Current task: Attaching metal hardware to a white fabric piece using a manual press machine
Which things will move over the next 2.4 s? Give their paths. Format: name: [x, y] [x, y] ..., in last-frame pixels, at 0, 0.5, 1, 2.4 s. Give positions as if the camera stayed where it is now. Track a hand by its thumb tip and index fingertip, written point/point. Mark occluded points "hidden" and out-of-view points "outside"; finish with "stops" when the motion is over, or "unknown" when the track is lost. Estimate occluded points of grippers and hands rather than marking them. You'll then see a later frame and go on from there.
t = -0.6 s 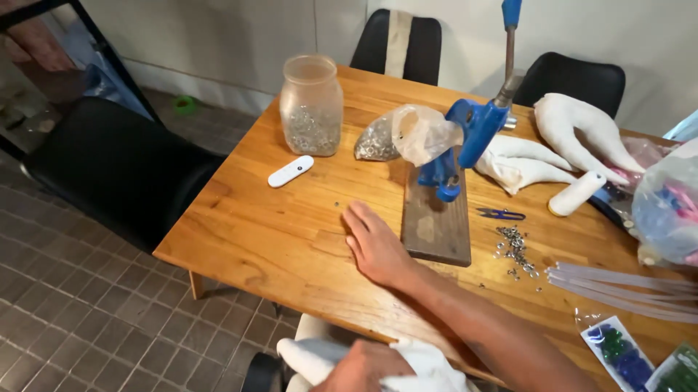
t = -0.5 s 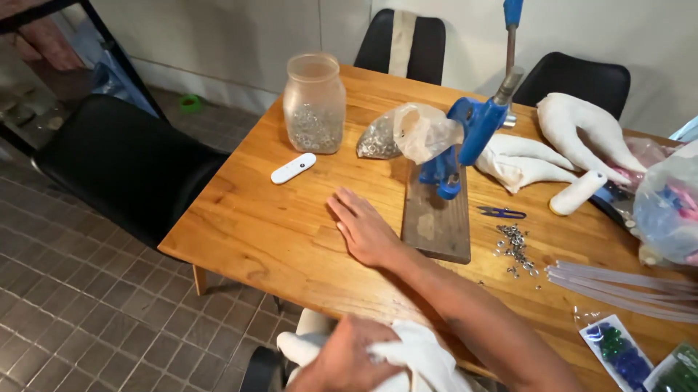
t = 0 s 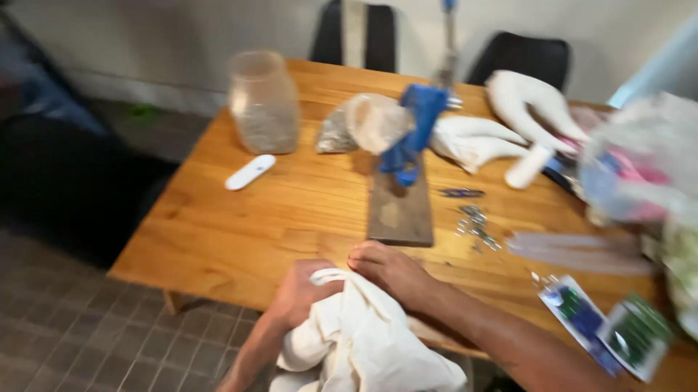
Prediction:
white fabric piece with eyelets: [360, 338] [376, 342] [323, 245] [311, 230]
left hand: [346, 285]/[330, 288] [355, 305]/[348, 312] [312, 170]/[288, 179] [210, 227]/[218, 179]
right hand: [356, 273]/[347, 269] [472, 245]/[464, 239] [383, 296]/[384, 282] [415, 218]/[421, 225]

